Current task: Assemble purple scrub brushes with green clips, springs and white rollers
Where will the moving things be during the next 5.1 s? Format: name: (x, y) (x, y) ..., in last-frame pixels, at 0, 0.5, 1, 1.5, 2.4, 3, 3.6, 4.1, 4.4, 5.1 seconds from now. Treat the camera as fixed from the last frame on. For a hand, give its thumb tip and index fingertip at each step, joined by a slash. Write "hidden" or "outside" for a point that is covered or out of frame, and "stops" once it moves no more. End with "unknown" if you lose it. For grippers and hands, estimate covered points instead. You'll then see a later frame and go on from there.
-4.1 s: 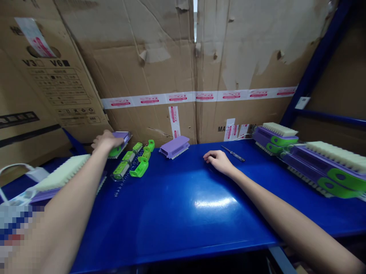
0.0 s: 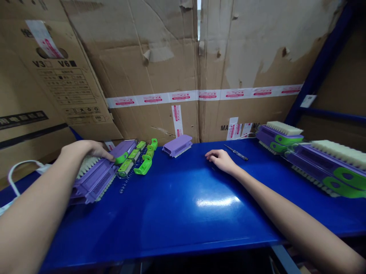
purple scrub brush body: (177, 145) (177, 145) (177, 145) (191, 145) (200, 150) stops
right hand: (212, 158)/(204, 157) (211, 158)/(204, 157) (211, 158)/(204, 157) (213, 155)/(206, 148) (211, 152)/(212, 141) (212, 152)/(210, 142) (214, 150)/(209, 146) (215, 150)/(210, 148) stops

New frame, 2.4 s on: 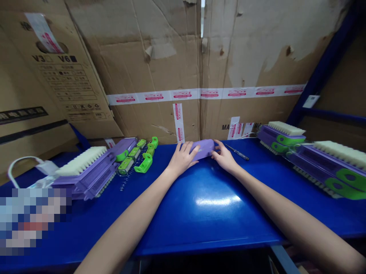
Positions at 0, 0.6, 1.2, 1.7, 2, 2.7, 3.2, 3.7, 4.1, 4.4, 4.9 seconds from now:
left hand: (197, 160)/(199, 146) (197, 159)/(200, 147) (197, 157)/(200, 149) (197, 157)/(199, 148) (197, 157)/(199, 149) (197, 157)/(199, 149) (197, 157)/(199, 148) (196, 156)/(198, 147) (194, 152)/(186, 141) (194, 154)/(190, 142) (197, 158)/(192, 146)
right hand: (212, 151)/(213, 140) (212, 151)/(211, 141) (215, 149)/(210, 145) (216, 149)/(211, 147) (216, 151)/(210, 148) (218, 151)/(213, 148) (217, 152)/(212, 149) (216, 146)/(213, 146) (217, 146)/(212, 148) (214, 147)/(214, 138) (213, 150)/(214, 137)

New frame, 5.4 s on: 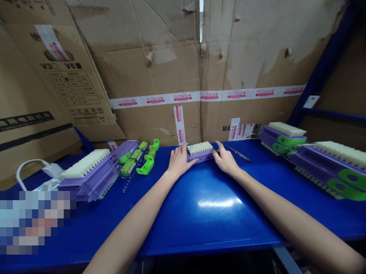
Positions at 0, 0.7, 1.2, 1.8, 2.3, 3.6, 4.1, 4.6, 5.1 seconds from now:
green plastic clip: (146, 167) (146, 167) (152, 164) (172, 162) (197, 159) (206, 155) (216, 151) (214, 154) (212, 157)
left hand: (197, 159)/(188, 143) (181, 149)/(172, 149) (177, 157)/(172, 154) (181, 146)/(179, 146) (201, 153)/(200, 157) (204, 160)/(202, 164) (195, 158)/(188, 145) (193, 162)/(187, 145) (188, 166)/(185, 146)
right hand: (214, 151)/(214, 141) (210, 154)/(210, 141) (210, 154)/(210, 141) (210, 154)/(210, 141) (194, 172)/(192, 151) (204, 163)/(202, 142) (210, 155)/(216, 137) (208, 159)/(214, 141) (206, 162)/(210, 142)

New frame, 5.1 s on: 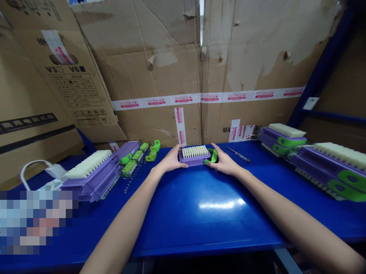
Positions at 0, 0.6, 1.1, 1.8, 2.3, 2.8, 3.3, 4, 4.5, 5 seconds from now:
green plastic clip: (212, 158) (209, 162) (210, 160) (208, 166) (208, 166) (209, 167) (210, 167) (210, 165) stops
left hand: (188, 167)/(185, 147) (197, 165)/(192, 146) (195, 169)/(194, 149) (200, 170)/(201, 149) (199, 168)/(198, 152) (199, 169)/(198, 153) (199, 170)/(198, 153) (201, 173)/(200, 153) (194, 166)/(188, 148) (195, 166)/(189, 149)
right hand: (207, 163)/(210, 143) (204, 169)/(205, 147) (207, 166)/(208, 145) (203, 171)/(200, 147) (202, 169)/(200, 145) (203, 170)/(197, 147) (204, 171)/(199, 147) (203, 171)/(199, 147) (205, 167)/(208, 144) (205, 168)/(209, 144)

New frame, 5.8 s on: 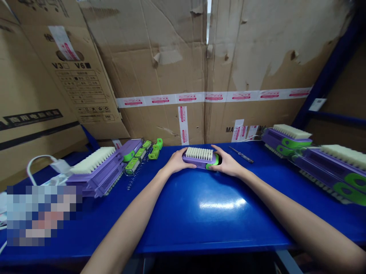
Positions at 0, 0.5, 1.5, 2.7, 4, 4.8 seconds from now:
green plastic clip: (212, 164) (213, 165) hidden (211, 154) stops
left hand: (196, 167)/(189, 147) (198, 168)/(190, 148) (202, 171)/(194, 149) (189, 150)/(180, 147) (140, 153)/(140, 152) (142, 150)/(142, 148)
right hand: (209, 167)/(211, 145) (209, 168)/(211, 145) (209, 171)/(209, 146) (213, 160)/(213, 144) stops

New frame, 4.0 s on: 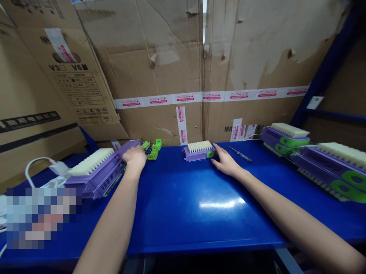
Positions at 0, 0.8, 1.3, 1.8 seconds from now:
left hand: (138, 154)/(139, 153) (141, 151)/(141, 149) (169, 153)/(174, 150) (175, 157)/(172, 153)

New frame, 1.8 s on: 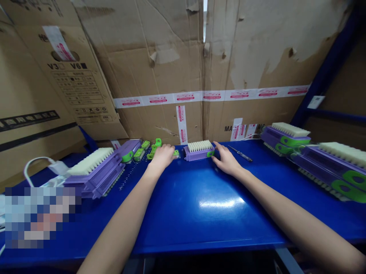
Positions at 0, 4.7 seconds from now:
left hand: (175, 156)/(172, 152) (176, 149)/(175, 148)

